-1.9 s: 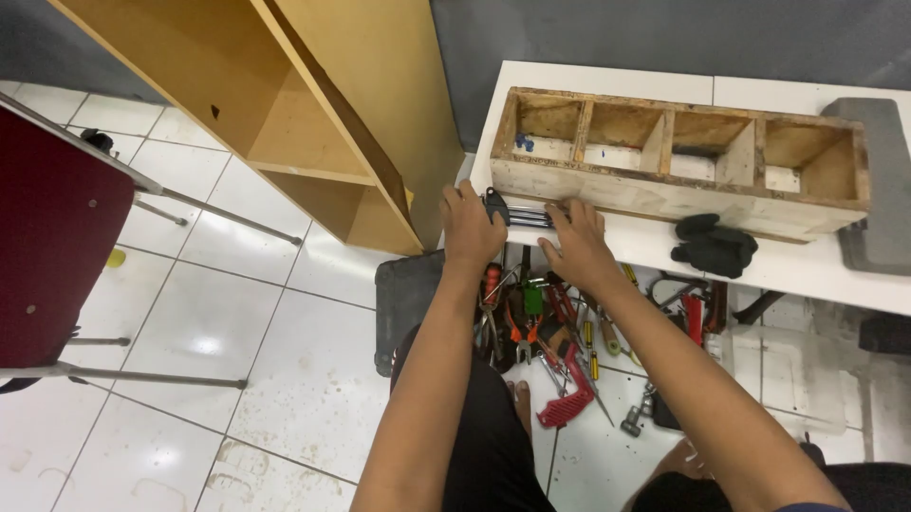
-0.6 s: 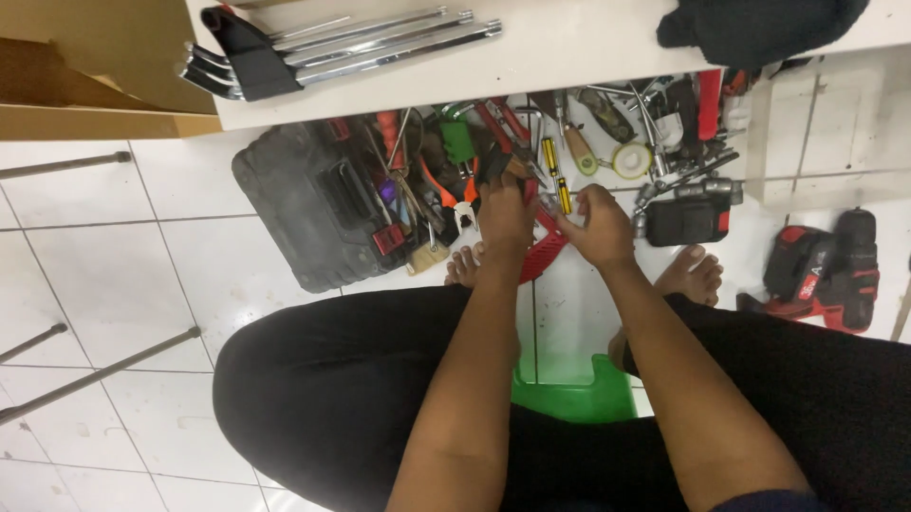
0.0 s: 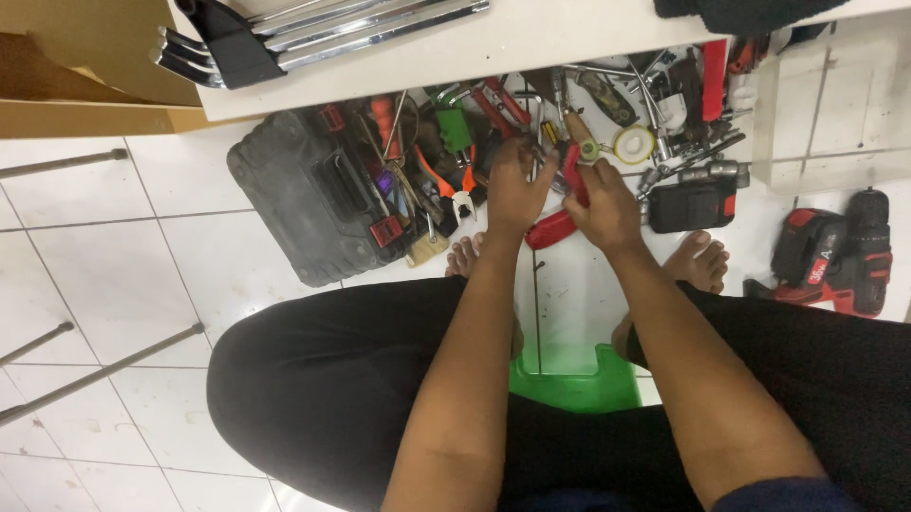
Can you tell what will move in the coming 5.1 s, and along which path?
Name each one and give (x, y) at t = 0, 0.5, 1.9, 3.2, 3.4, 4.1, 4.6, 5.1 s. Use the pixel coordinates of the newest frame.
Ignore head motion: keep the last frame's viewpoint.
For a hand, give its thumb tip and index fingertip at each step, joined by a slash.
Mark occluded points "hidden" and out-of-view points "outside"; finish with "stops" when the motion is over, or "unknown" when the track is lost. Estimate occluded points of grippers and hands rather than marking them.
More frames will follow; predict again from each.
large silver hex key: hidden hidden (538, 114) (537, 144) (540, 147) (539, 149) (535, 187) (558, 231)
red-handled hacksaw: (564, 216) (609, 201) stops
red-handled pliers: (505, 114) (505, 114) (513, 144) (504, 164) (511, 163) (520, 158) (511, 185) (511, 185)
left hand: (554, 154)/(535, 147) (536, 199)/(534, 176) (512, 143)/(499, 145) (510, 162)/(495, 157) (521, 164)/(504, 156) (527, 172)/(516, 159) (540, 151)/(529, 133) (560, 194)/(554, 169)
right hand: (570, 197)/(578, 171) (619, 173)/(637, 150) (521, 186)/(528, 174) (524, 152)/(538, 169) (528, 150)/(543, 169) (535, 155)/(544, 174) (536, 187)/(539, 197) (533, 245)/(572, 265)

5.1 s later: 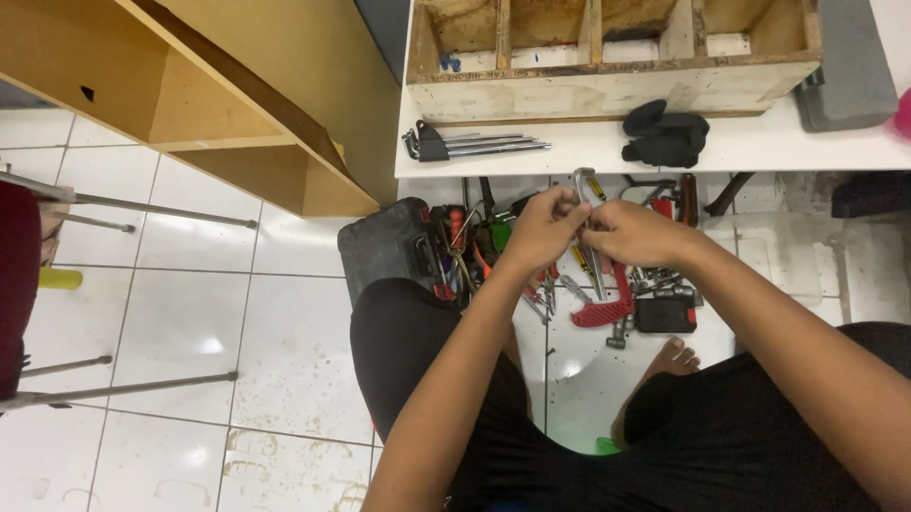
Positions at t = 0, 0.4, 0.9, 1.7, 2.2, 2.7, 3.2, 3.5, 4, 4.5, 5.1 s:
hex key set in black and orange holder: (463, 144) (463, 144) (463, 144) (463, 144) (459, 142) (487, 143) (591, 199) (605, 201) (592, 194) (599, 197) (610, 176)
large silver hex key: (588, 228) (571, 212) (561, 212) (536, 201) (431, 224) (436, 222) (475, 215) (485, 212) (453, 178) (490, 206) (460, 181)
left hand: (589, 208)/(584, 206) (565, 196)/(576, 186) (551, 193)/(564, 184) (528, 185)/(543, 179) (427, 212)/(435, 216) (430, 213)/(442, 217) (468, 196)/(481, 200) (473, 193)/(487, 195) (516, 199)/(476, 184) (559, 197)/(512, 221) (501, 185)/(486, 202)
right hand: (574, 235)/(593, 260) (566, 233)/(575, 240) (561, 254)/(573, 265) (549, 251)/(551, 246) (441, 169)/(436, 126) (463, 162)/(465, 126) (525, 192)/(574, 178) (535, 190)/(589, 175) (535, 191)/(572, 174) (540, 180)/(577, 161) (560, 178)/(595, 159)

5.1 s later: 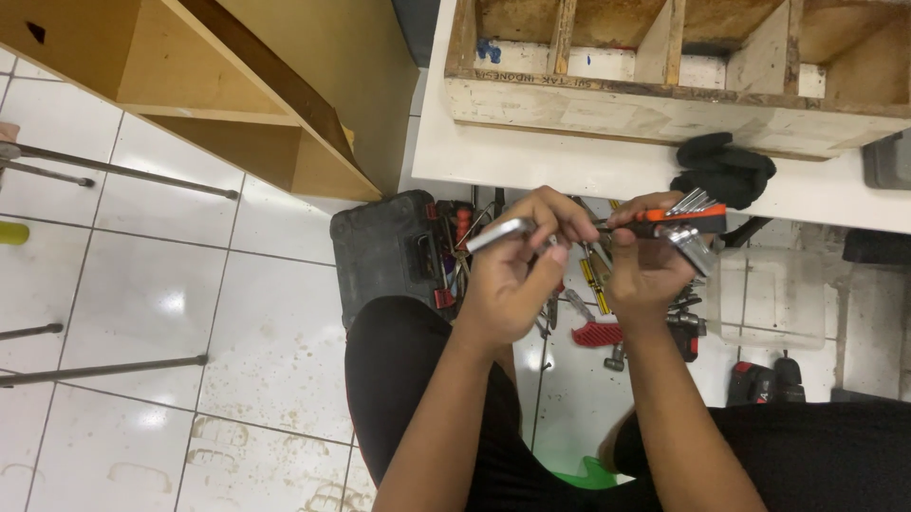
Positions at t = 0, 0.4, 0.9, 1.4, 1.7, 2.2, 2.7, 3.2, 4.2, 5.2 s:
hex key set in black and orange holder: (672, 225) (652, 184) (535, 169) (520, 153) (519, 151) (527, 152) stops
large silver hex key: (527, 235) (494, 242) (479, 243) (496, 243) (501, 247) (538, 261) (619, 284) (643, 296) (659, 245) (551, 233)
pink spray bottle: hidden hidden hidden hidden hidden outside outside outside (827, 343) (664, 419)
left hand: (573, 244)/(550, 259) (483, 190)/(510, 219) (446, 191)/(452, 206) (471, 194)/(473, 207) (471, 198)/(475, 212) (507, 205)/(513, 219) (621, 220)/(641, 234) (661, 241)/(673, 267) (668, 258)/(681, 255) (539, 192)/(565, 181)
right hand: (617, 221)/(661, 205) (599, 205)/(626, 181) (508, 192)/(503, 136) (489, 181)/(479, 122) (486, 175)/(483, 126) (542, 174)/(557, 153) outside outside (842, 310)/(815, 275) (640, 404)/(618, 379)

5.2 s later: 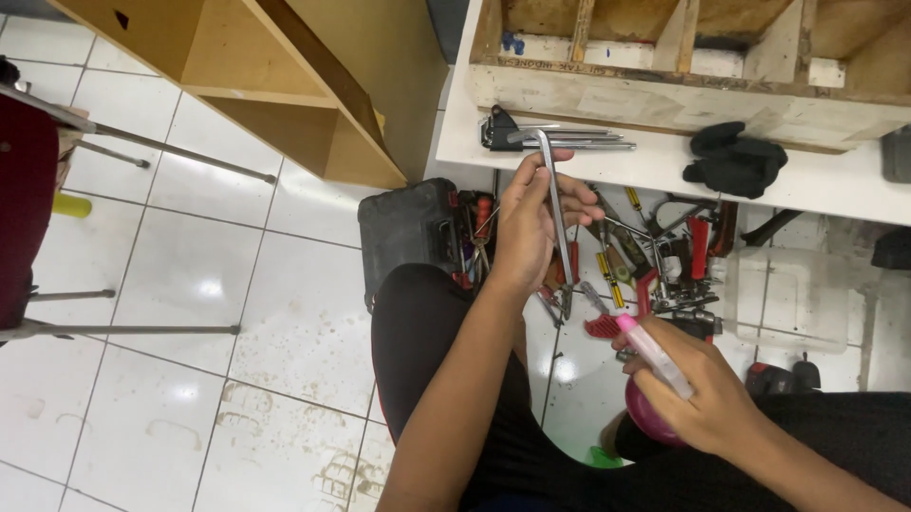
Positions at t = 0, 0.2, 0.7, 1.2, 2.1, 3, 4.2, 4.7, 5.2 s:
large silver hex key: (555, 206) (549, 204) (573, 215) (592, 227) (592, 230) (617, 212) (639, 241) (743, 193) (710, 250)
pink spray bottle: (658, 391) (659, 396) (873, 282) outside outside stops
black cloth: (735, 161) (735, 161) (735, 161) (735, 161) (735, 161) (710, 161) (667, 203) (688, 208) (750, 182)
left hand: (546, 167)/(570, 158) (535, 165)/(560, 155) (568, 179)/(587, 174) (590, 197)/(606, 193) (591, 198)/(607, 196) (609, 214)/(633, 228) (652, 246)/(645, 284) (659, 247)/(659, 284) (676, 265)/(664, 300)
right hand: (633, 371)/(613, 347) (632, 368)/(618, 366) (894, 252)/(879, 221) outside outside (705, 176)/(709, 166) (667, 196)/(660, 187) (715, 194)/(690, 227) (810, 156)/(755, 168)

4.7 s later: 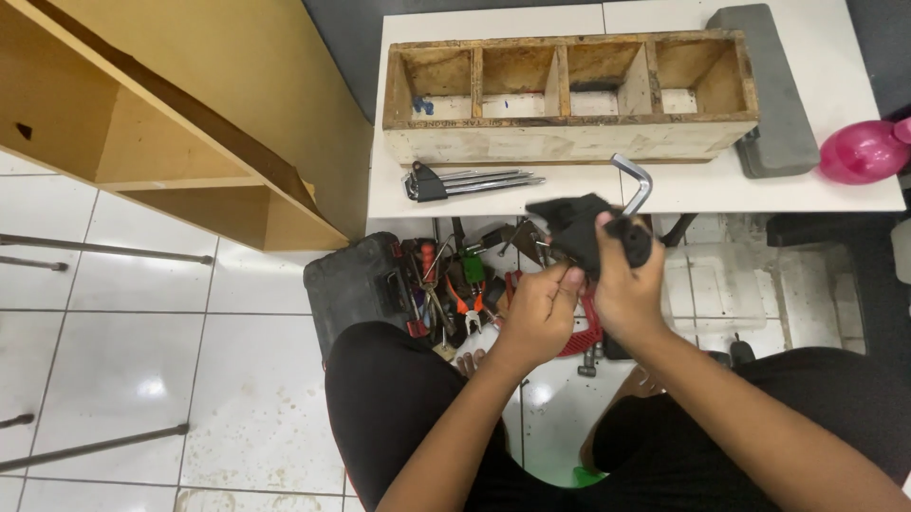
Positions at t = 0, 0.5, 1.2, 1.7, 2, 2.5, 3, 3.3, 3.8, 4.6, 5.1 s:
large silver hex key: (626, 210) (614, 263) (529, 263) (525, 265) (512, 277) (524, 267) (531, 271) (501, 272) (482, 261) (496, 268) (530, 262)
black cloth: (587, 230) (623, 203) (543, 298) (545, 311) (549, 330) (547, 305) (559, 319) (580, 317) (550, 279) (548, 305) (558, 325)
left hand: (572, 268)/(581, 301) (590, 281)/(587, 314) (529, 232)/(561, 222) (512, 230)/(542, 260) (472, 226)/(513, 242) (498, 226)/(530, 246) (514, 234)/(537, 262) (450, 216)/(472, 237) (435, 225)/(463, 240) (449, 218)/(485, 222) (505, 230)/(513, 194)
right hand: (605, 215)/(592, 246) (658, 177)/(622, 192) (551, 308)/(536, 281) (557, 318)/(547, 310) (563, 334)/(548, 342) (556, 316)/(541, 297) (554, 323)/(552, 325) (560, 293)/(555, 306) (552, 293)/(542, 269) (558, 313)/(536, 302) (549, 311)/(535, 321)

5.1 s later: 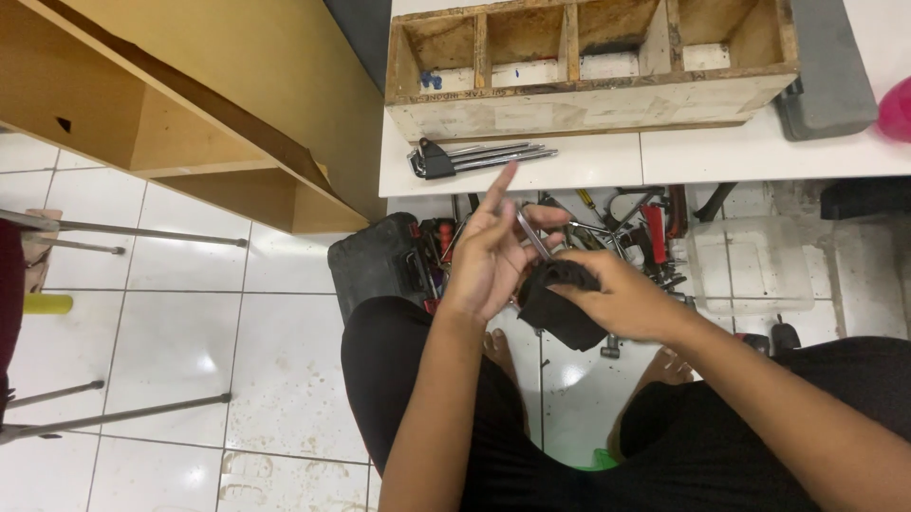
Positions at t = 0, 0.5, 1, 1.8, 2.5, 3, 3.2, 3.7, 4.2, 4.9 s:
large silver hex key: (534, 236) (560, 237) (579, 232) (575, 224) (566, 218) (544, 208) (580, 223) (557, 209) (565, 225) (624, 191)
black cloth: (561, 302) (573, 265) (580, 255) (593, 246) (585, 255) (590, 248) (587, 241) (583, 237) (574, 241) (637, 188)
left hand: (507, 203)/(517, 166) (563, 221)/(581, 187) (572, 233)/(563, 245) (542, 226)/(540, 245) (528, 206)/(529, 221) (487, 195)/(498, 218) (570, 228)/(561, 240) (505, 199)/(517, 224) (534, 208)/(538, 231) (574, 240)/(581, 243)
right hand: (554, 287)/(539, 297) (556, 274)/(552, 273) (587, 247)/(569, 241) (612, 256)/(591, 220) (606, 255)/(585, 236) (613, 252)/(593, 229) (596, 248)/(579, 222) (601, 241)/(590, 228) (584, 254)/(563, 224) (654, 170)/(667, 198)

